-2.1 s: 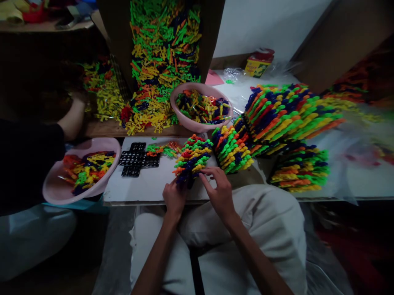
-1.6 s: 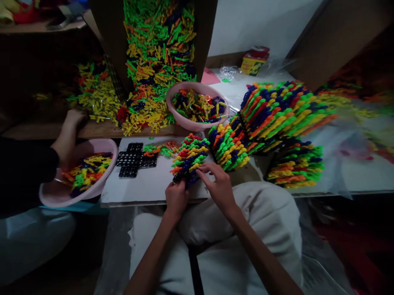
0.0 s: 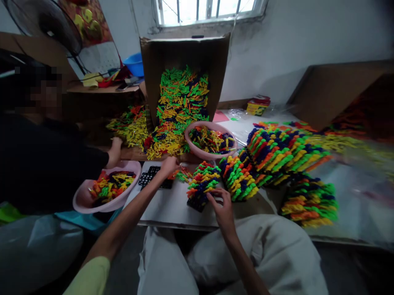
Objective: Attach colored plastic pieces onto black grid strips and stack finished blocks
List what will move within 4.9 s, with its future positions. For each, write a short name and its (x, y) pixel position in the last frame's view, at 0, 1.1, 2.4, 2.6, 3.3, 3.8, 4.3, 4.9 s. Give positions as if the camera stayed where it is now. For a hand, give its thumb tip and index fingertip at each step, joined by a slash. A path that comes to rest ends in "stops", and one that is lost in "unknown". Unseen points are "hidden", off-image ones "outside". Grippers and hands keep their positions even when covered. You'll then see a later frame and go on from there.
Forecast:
bunch of orange plastic pieces: (173, 174) (191, 198) (193, 193) (194, 195) hidden hidden hidden hidden
bunch of green plastic pieces: (182, 176) (182, 176) (182, 176) (182, 176) (182, 176) (176, 173) (169, 170) (188, 195)
left hand: (179, 166)/(178, 165) (195, 205)/(193, 208) (194, 201)/(194, 203) (196, 201)/(196, 203) (179, 188)/(181, 184) (191, 185)/(195, 183) (174, 180)/(173, 177) (187, 201)/(190, 199)
right hand: (209, 194)/(211, 193) (209, 195)/(212, 193) (198, 189)/(216, 179) (202, 188)/(218, 180) (205, 189)/(220, 182) (209, 211)/(219, 203) (202, 218)/(200, 213) (194, 221)/(195, 206)

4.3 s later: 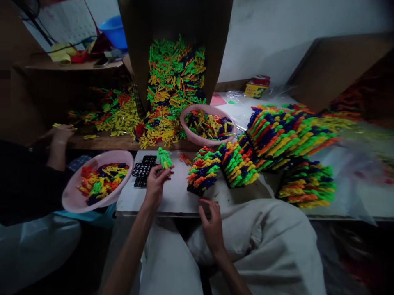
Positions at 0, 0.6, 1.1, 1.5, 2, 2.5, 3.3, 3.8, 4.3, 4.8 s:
multicolored block of plastic pieces on black grid: (204, 170) (202, 170) (203, 169) (202, 170) (203, 170) (202, 170) (201, 174) (201, 175) stops
bunch of green plastic pieces: (164, 159) (185, 183) (189, 183) hidden hidden hidden hidden hidden hidden hidden
small bunch of orange plastic pieces: (185, 159) (185, 159) (185, 159) (185, 159) (185, 159) (179, 153) (189, 192) (192, 189) (191, 190) hidden
left hand: (171, 169)/(169, 166) (185, 189)/(188, 187) (186, 192)/(190, 188) (180, 170)/(184, 169) (181, 168)/(180, 163) (180, 163)/(177, 168) (192, 197)/(190, 199) (192, 198)/(189, 200) (192, 198)/(189, 197) (185, 208)/(188, 200)
right hand: (201, 206)/(198, 201) (192, 208)/(193, 193) (194, 209)/(194, 194) (193, 207)/(196, 192) (194, 207)/(195, 192) (193, 207)/(194, 193) (198, 211)/(194, 200) (198, 210)/(193, 201) (201, 209)/(196, 203) (219, 134)/(217, 131)

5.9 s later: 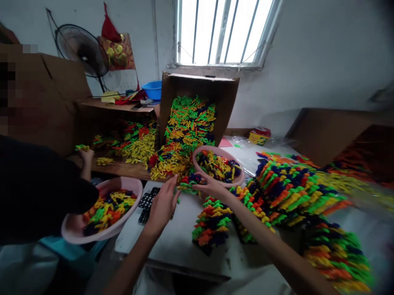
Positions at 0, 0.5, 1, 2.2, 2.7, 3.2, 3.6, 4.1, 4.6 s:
multicolored block of plastic pieces on black grid: (212, 225) (212, 225) (212, 225) (213, 216) (214, 217) (239, 222) (256, 197) (260, 198) (263, 198)
bundle of green plastic pieces with stems: (185, 188) (179, 204) (180, 263) (198, 231) hidden hidden hidden hidden hidden
bunch of red and blue plastic pieces: (191, 179) (186, 192) (186, 207) stops
left hand: (177, 195)/(178, 182) (177, 216)/(176, 218) (185, 256)/(186, 249) (205, 253)/(207, 252) (198, 215)/(199, 212) (221, 225)/(218, 212) (247, 194)/(243, 188) (248, 196)/(238, 191) unknown
right hand: (192, 186)/(191, 176) (181, 193)/(181, 191) (185, 201)/(186, 194) (217, 248)/(214, 239) (233, 239)/(227, 222) unknown

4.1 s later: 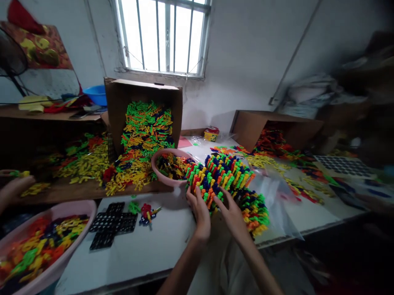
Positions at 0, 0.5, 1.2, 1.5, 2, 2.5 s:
bunch of red and blue plastic pieces: (148, 214) (148, 214) (144, 214) (149, 218) (158, 156) hidden
right hand: (215, 195)/(218, 186) (212, 204)/(225, 189) (140, 225)/(141, 207) (146, 222)/(149, 212) (153, 157)/(162, 150) (142, 216)/(141, 206)

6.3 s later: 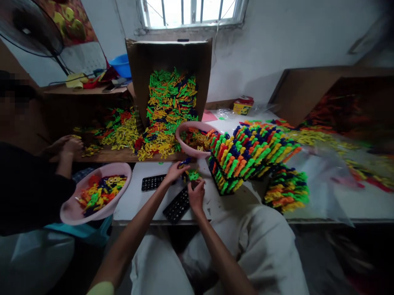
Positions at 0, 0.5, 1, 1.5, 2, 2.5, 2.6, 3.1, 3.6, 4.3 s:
black grid strip: (179, 205) (177, 205) (182, 211) (184, 219) (185, 221) (185, 222) (184, 221) (189, 219) (188, 218) (190, 224)
bunch of dark blue plastic pieces: (185, 162) (175, 158) (165, 171) (170, 183) (170, 190) (174, 189) (176, 185) (177, 187) (178, 185) (179, 196)
dark blue plastic piece with yellow stem: hidden hidden hidden (178, 170) (178, 170) (178, 170) (178, 170) (178, 170) (172, 151) (184, 203)
left hand: (190, 167)/(186, 165) (179, 161)/(177, 165) (171, 175)/(171, 177) (172, 189)/(171, 186) (176, 193)/(172, 191) (179, 195)/(178, 191) (180, 195)/(178, 192) (175, 170)/(179, 162) (167, 162)/(164, 161) (189, 214)/(189, 212)
right hand: (192, 182)/(196, 177) (181, 186)/(182, 178) (183, 200)/(183, 192) (183, 203)/(180, 194) (183, 203)/(180, 194) (183, 204)/(180, 194) (183, 204)/(180, 193) (187, 203)/(182, 193) (186, 200)/(181, 193) (188, 198)/(183, 193)

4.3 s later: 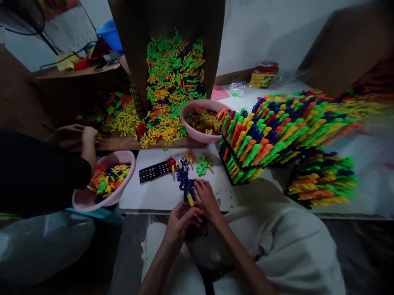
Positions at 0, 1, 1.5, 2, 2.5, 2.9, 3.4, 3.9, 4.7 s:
black grid strip: (197, 216) (193, 210) (193, 210) (187, 202) (184, 204) (188, 210) (190, 212) (190, 214) (176, 211)
bunch of dark blue plastic pieces: (185, 186) (180, 183) (184, 177) (177, 177) stops
dark blue plastic piece with yellow stem: (190, 196) (178, 188) hidden hidden hidden hidden hidden hidden hidden
bunch of bright green plastic pieces: (202, 166) (202, 166) (202, 166) (201, 166) (195, 184) (185, 184) (188, 183) (186, 181) (184, 178)
left hand: (196, 209)/(196, 205) (183, 191)/(182, 192) (189, 189)/(184, 186) (181, 185)/(178, 186) (190, 203)/(182, 189) (184, 189)/(184, 183) (185, 188)/(185, 183) (185, 188)/(184, 188) (174, 183)/(173, 180)
right hand: (195, 189)/(190, 183) (192, 191)/(190, 185) (193, 191)/(190, 185) (204, 176)/(197, 165) (202, 179)/(198, 177) (191, 189)/(191, 181) (190, 196)/(191, 186) (190, 194)/(190, 186) (184, 185)/(184, 184)

